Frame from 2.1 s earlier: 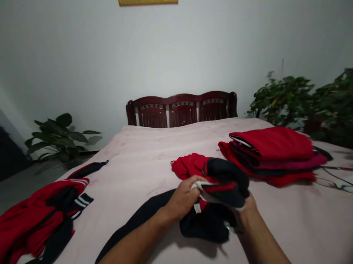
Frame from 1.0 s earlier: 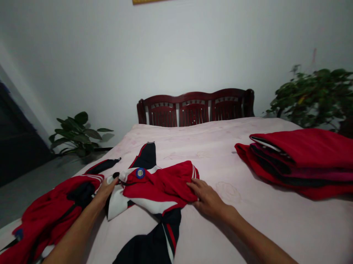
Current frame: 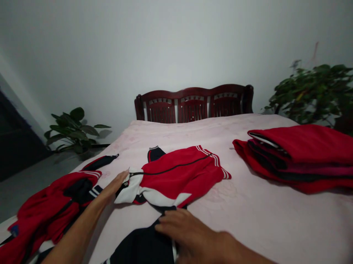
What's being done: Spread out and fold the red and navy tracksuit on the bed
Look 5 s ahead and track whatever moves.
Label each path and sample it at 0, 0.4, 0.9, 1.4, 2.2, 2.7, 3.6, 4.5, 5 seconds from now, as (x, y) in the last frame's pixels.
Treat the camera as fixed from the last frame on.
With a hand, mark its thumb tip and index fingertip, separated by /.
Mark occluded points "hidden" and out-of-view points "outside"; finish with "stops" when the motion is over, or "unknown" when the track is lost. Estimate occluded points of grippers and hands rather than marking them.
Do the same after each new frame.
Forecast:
red and navy tracksuit jacket: (171, 176) (176, 174) (173, 176) (183, 206) (186, 197) (184, 186) (185, 188) stops
left hand: (132, 175)/(131, 175) (130, 191)/(133, 187) unknown
right hand: (175, 252)/(159, 225) (180, 192)/(174, 191) (216, 170)/(223, 167) (253, 206)/(248, 203) (204, 167)/(203, 161) (214, 154)/(214, 150) (232, 174)/(231, 170) unknown

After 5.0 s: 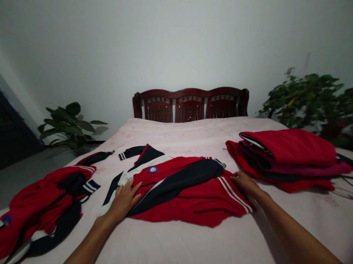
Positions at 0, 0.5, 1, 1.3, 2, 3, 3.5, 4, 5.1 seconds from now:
red and navy tracksuit jacket: (178, 187) (176, 186) (181, 184) (177, 184) (180, 200) (178, 188) (181, 189) (179, 190) (183, 199)
left hand: (138, 194)/(141, 183) (133, 172)/(129, 169) (146, 177)/(146, 174) (153, 196)/(153, 186) unknown
right hand: (228, 176)/(231, 179) (212, 163)/(213, 159) (227, 167)/(227, 162) (227, 183)/(223, 182) (248, 225)/(236, 227) (199, 149)/(200, 147) (210, 165)/(209, 158) (225, 177)/(221, 176) (250, 236)/(239, 235)

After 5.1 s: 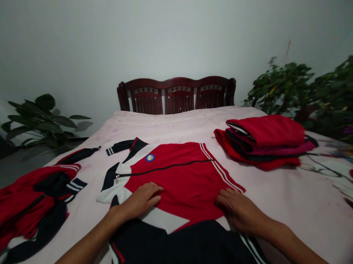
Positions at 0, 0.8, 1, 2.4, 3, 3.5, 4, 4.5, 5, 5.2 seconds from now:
red and navy tracksuit jacket: (174, 187) (168, 187) (167, 186) (168, 168) (172, 168) (169, 168) (169, 171) (167, 187) (168, 185) (168, 184)
left hand: (159, 198)/(164, 195) (109, 228)/(120, 220) (115, 210)/(121, 206) (118, 177)/(122, 177) (134, 171)/(138, 168) (121, 184)/(127, 181) (118, 202)/(128, 193) (100, 220)/(113, 215) (157, 169)/(158, 162) (147, 165)/(147, 158)
right hand: (234, 211)/(225, 212) (227, 200)/(222, 198) (223, 186)/(219, 186) (221, 162)/(217, 163) (211, 150)/(210, 150) (217, 169)/(213, 169) (223, 181)/(212, 175) (232, 196)/(220, 194) (177, 170)/(174, 161) (189, 159)/(188, 152)

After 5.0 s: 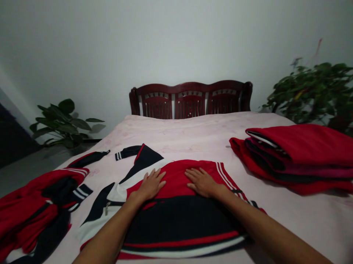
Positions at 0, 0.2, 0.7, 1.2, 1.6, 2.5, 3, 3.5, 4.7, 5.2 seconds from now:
left hand: (165, 181)/(166, 173) (154, 175)/(154, 167) (142, 172)/(138, 163) (141, 164)/(138, 161) (132, 188)/(137, 183) (139, 176)/(145, 165) (135, 186)/(143, 175) (140, 185)/(146, 180) (139, 180)/(138, 185) (136, 186)/(140, 186)
right hand: (188, 185)/(184, 173) (201, 172)/(199, 163) (200, 163)/(199, 160) (196, 162)/(193, 162) (207, 179)/(204, 181) (155, 162)/(154, 169) (170, 150)/(164, 150) (167, 159)/(169, 158) (228, 147)/(224, 147) (196, 199)/(185, 191)

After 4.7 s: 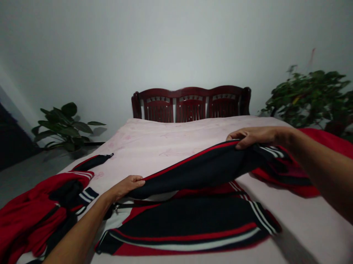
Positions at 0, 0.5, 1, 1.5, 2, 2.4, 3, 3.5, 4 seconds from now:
red and navy tracksuit jacket: (185, 204) (183, 210) (184, 211) (185, 210) (183, 209) (182, 209) (181, 209) (189, 212) (186, 212)
left hand: (147, 182)/(145, 187) (144, 188)/(147, 189) (137, 203)/(149, 190) (140, 189)/(140, 186) (139, 180)/(136, 185) (130, 176)/(129, 181) (135, 185)/(138, 178) (148, 202)/(155, 199) (131, 196)/(135, 195)
right hand: (234, 149)/(229, 150) (203, 201)/(192, 193) (200, 184)/(188, 178) (191, 176)/(187, 173) (182, 185)/(186, 187) (181, 183)/(186, 188) (225, 182)/(222, 180) (236, 171)/(237, 169) (219, 174)/(218, 165)

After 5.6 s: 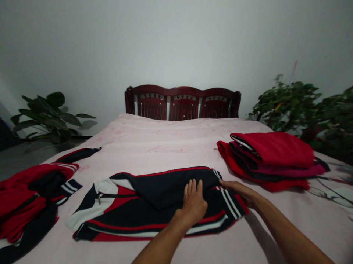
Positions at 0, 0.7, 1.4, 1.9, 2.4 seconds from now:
red and navy tracksuit jacket: (163, 202) (145, 204) (144, 201) (170, 199) (164, 200)
left hand: (204, 203)/(201, 181) (151, 194)/(156, 188) (158, 203)/(158, 188) (183, 195)/(180, 181) (170, 186)/(172, 177)
right hand: (218, 182)/(219, 190) (163, 178)/(159, 177) (180, 180)/(182, 172) unknown

